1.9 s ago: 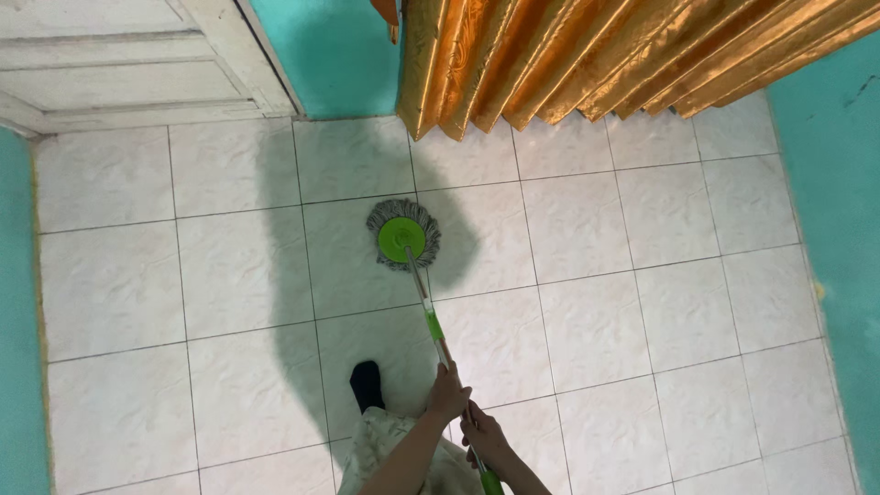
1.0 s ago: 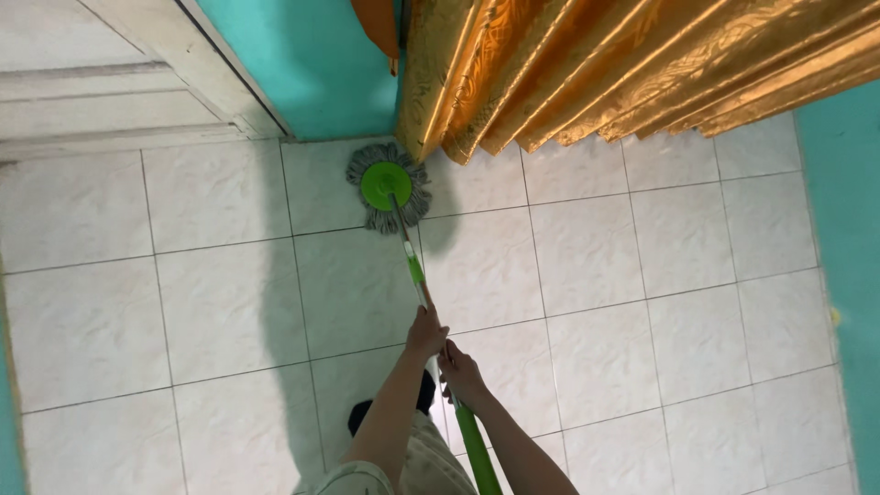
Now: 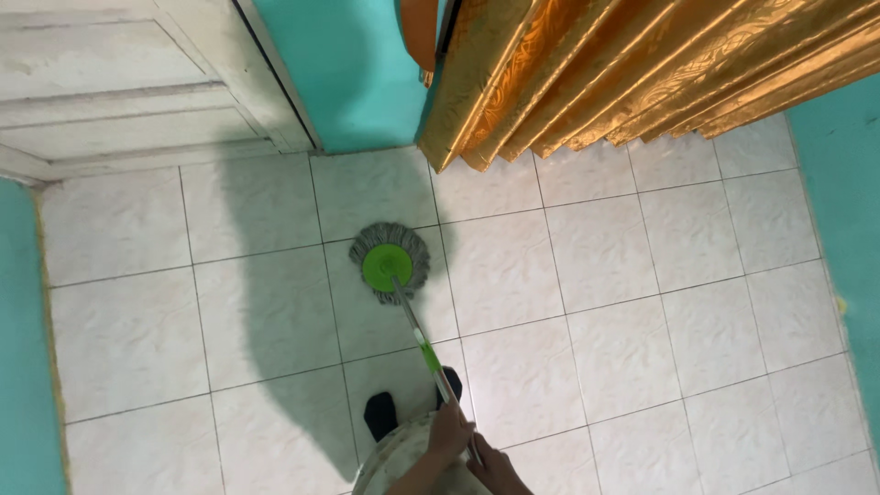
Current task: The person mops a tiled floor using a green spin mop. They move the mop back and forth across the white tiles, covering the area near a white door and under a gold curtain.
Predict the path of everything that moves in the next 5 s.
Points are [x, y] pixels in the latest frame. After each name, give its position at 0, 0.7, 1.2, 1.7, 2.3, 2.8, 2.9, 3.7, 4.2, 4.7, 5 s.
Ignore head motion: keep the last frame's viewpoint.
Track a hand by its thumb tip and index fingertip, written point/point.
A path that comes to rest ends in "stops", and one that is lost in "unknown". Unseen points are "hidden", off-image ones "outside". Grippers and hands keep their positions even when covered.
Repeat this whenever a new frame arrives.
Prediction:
green spin mop: [430, 357] [411, 315] [382, 277] [386, 290] [404, 390] [382, 335] [374, 318] [361, 281] [411, 366] [412, 379] [405, 345]
left hand: [477, 421]/[457, 392] [457, 372]/[437, 348] [424, 333]/[406, 309] [427, 340]/[409, 319] [455, 453]/[430, 420] [425, 396]/[408, 371] [414, 377]/[400, 354] [400, 336]/[384, 314] [463, 425]/[433, 392] [459, 440]/[434, 406] [448, 401]/[425, 369]
right hand: [463, 454]/[468, 420] [453, 405]/[455, 383] [418, 360]/[420, 344] [420, 372]/[421, 361] [444, 491]/[450, 455] [420, 433]/[425, 410] [406, 413]/[409, 392] [388, 369]/[389, 358] [453, 457]/[456, 431] [449, 465]/[449, 442] [441, 437]/[444, 415]

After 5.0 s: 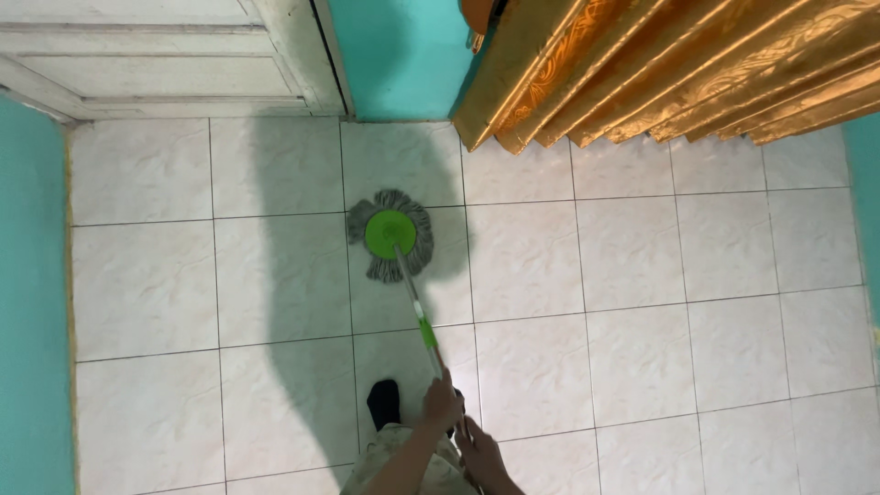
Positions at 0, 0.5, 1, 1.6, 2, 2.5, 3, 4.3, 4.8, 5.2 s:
green spin mop: [426, 333] [439, 266] [442, 284] [496, 377] [494, 385] [471, 312] [467, 296] [436, 402] [384, 328] [402, 355]
left hand: [465, 394]/[444, 359] [460, 328]/[444, 299] [468, 337]/[449, 305] [532, 448]/[508, 420] [528, 458]/[504, 428] [497, 380]/[484, 352] [489, 366]/[480, 343] [460, 476]/[463, 458] [406, 407]/[406, 369] [424, 421]/[427, 395]
right hand: [456, 428]/[460, 407] [450, 356]/[449, 345] [460, 364]/[457, 367] [520, 471]/[519, 454] [517, 484]/[517, 464] [494, 403]/[490, 403] [487, 391]/[488, 392] outside [408, 424]/[412, 423] [435, 458]/[440, 451]

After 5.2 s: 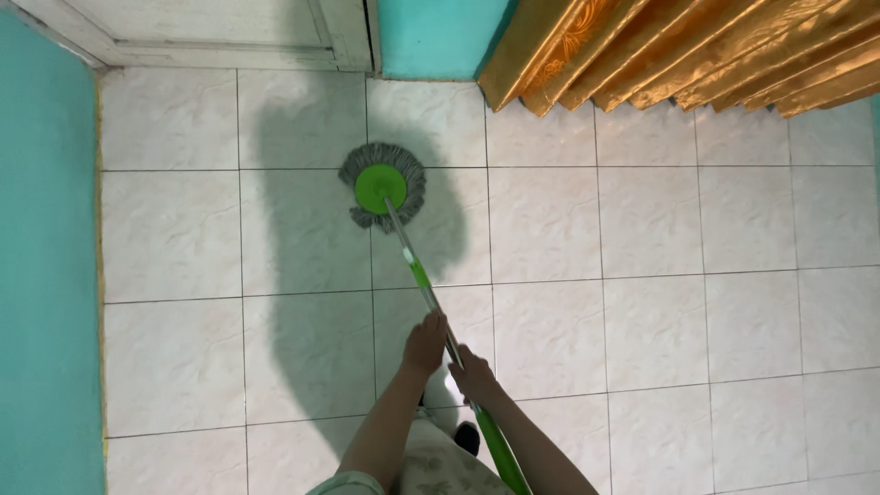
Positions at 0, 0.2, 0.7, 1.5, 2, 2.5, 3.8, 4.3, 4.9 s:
green spin mop: [419, 275] [432, 321] [465, 377] [550, 328] [547, 314] [519, 373] [578, 382] [578, 384] [506, 399]
left hand: [438, 338]/[441, 314] [455, 377]/[458, 355] [502, 429]/[499, 429] [601, 365]/[596, 353] [592, 334]/[584, 326] [569, 402]/[563, 393] [609, 405]/[608, 394] [618, 403]/[614, 395] [542, 410]/[539, 401]
right hand: [450, 364]/[455, 359] [473, 410]/[475, 401] [512, 470]/[513, 458] [620, 396]/[623, 381] [652, 384]/[665, 360] [637, 443]/[634, 429] [702, 452]/[701, 436] [707, 443]/[701, 428] [622, 461]/[617, 443]

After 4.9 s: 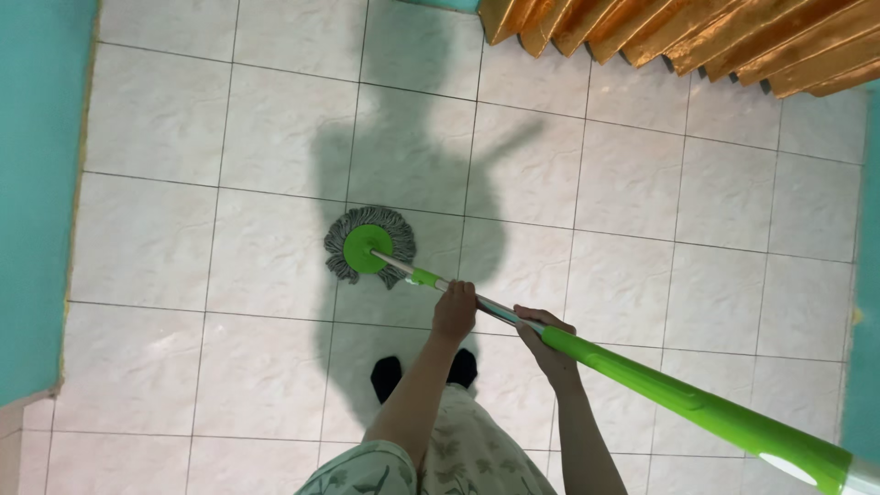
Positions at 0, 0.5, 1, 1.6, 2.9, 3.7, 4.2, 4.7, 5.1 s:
green spin mop: [426, 278] [403, 289] [476, 280] [504, 271] [402, 280] [438, 268] [470, 277] [407, 278] [356, 279]
left hand: [471, 300]/[468, 291] [448, 312]/[445, 304] [518, 306]/[516, 296] [545, 300]/[543, 293] [453, 308]/[446, 293] [498, 299]/[481, 275] [537, 313]/[515, 293] [467, 309]/[448, 291] [412, 313]/[395, 285]
right hand: [519, 323]/[519, 309] [491, 344]/[492, 328] [574, 333]/[576, 318] [607, 323]/[606, 311] [475, 320]/[473, 312] [512, 305]/[512, 296] [548, 318]/[547, 309] [470, 315]/[469, 307] [410, 320]/[411, 308]

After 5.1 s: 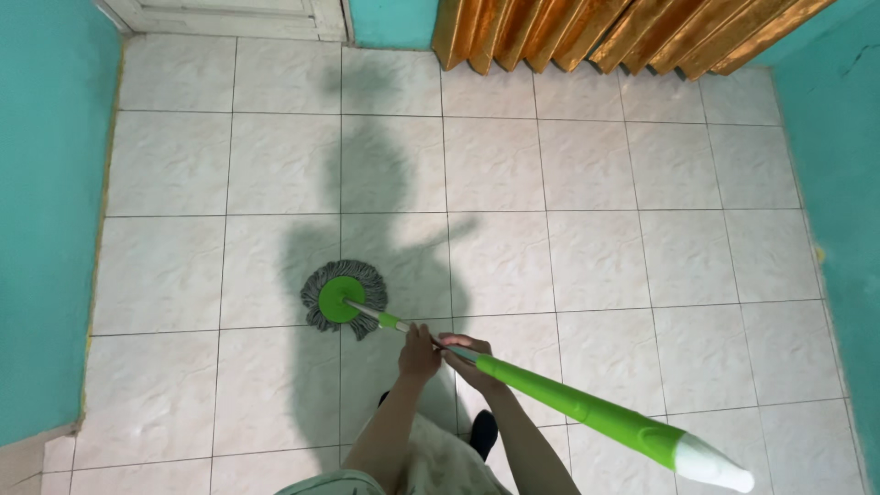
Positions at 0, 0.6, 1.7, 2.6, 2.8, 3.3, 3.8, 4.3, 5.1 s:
green spin mop: [389, 320] [465, 321] [479, 274] [450, 242] [422, 263] [395, 282] [479, 279] [463, 280] [388, 312]
left hand: [444, 350]/[424, 324] [518, 356]/[501, 330] [518, 312]/[509, 292] [487, 279]/[480, 267] [458, 294]/[453, 284] [434, 310]/[427, 291] [528, 307]/[515, 291] [512, 299]/[501, 289] [443, 330]/[428, 312]
right hand: [445, 353]/[444, 342] [526, 361]/[526, 349] [532, 315]/[535, 304] [496, 281]/[499, 273] [467, 301]/[469, 291] [447, 318]/[445, 305] [545, 309]/[542, 298] [528, 303]/[524, 295] [454, 337]/[447, 326]

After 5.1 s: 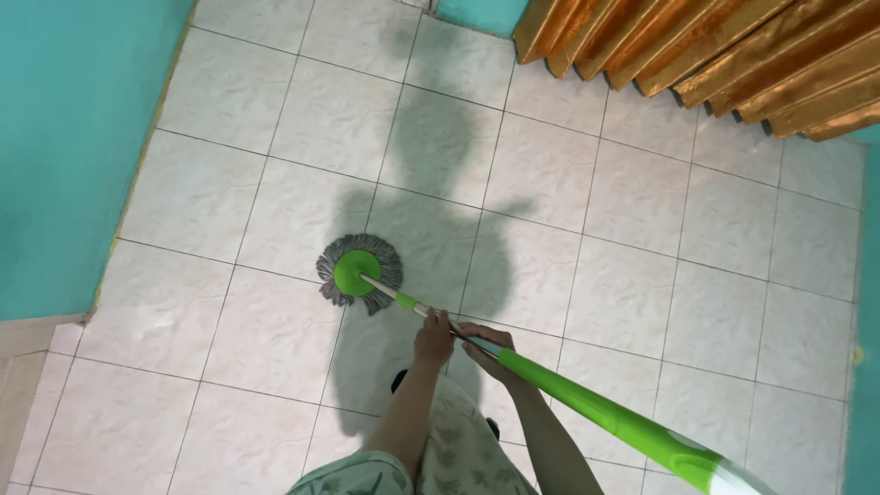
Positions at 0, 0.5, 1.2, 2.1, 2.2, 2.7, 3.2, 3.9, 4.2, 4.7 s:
green spin mop: [407, 301] [442, 303] [517, 297] [411, 298] [401, 301] [411, 300] [494, 300] [492, 277] [458, 279] [398, 283]
left hand: [455, 333]/[444, 311] [482, 335]/[474, 317] [562, 324]/[554, 310] [461, 318]/[450, 304] [453, 321]/[441, 306] [459, 325]/[449, 309] [538, 328]/[530, 313] [537, 305]/[529, 292] [502, 303]/[494, 290] [442, 311]/[436, 298]
right hand: [468, 345]/[464, 332] [504, 351]/[501, 334] [590, 336]/[586, 322] [479, 333]/[475, 318] [468, 334]/[463, 319] [479, 341]/[475, 325] [569, 343]/[565, 329] [564, 316]/[560, 302] [526, 316]/[521, 301] [460, 326]/[456, 308]

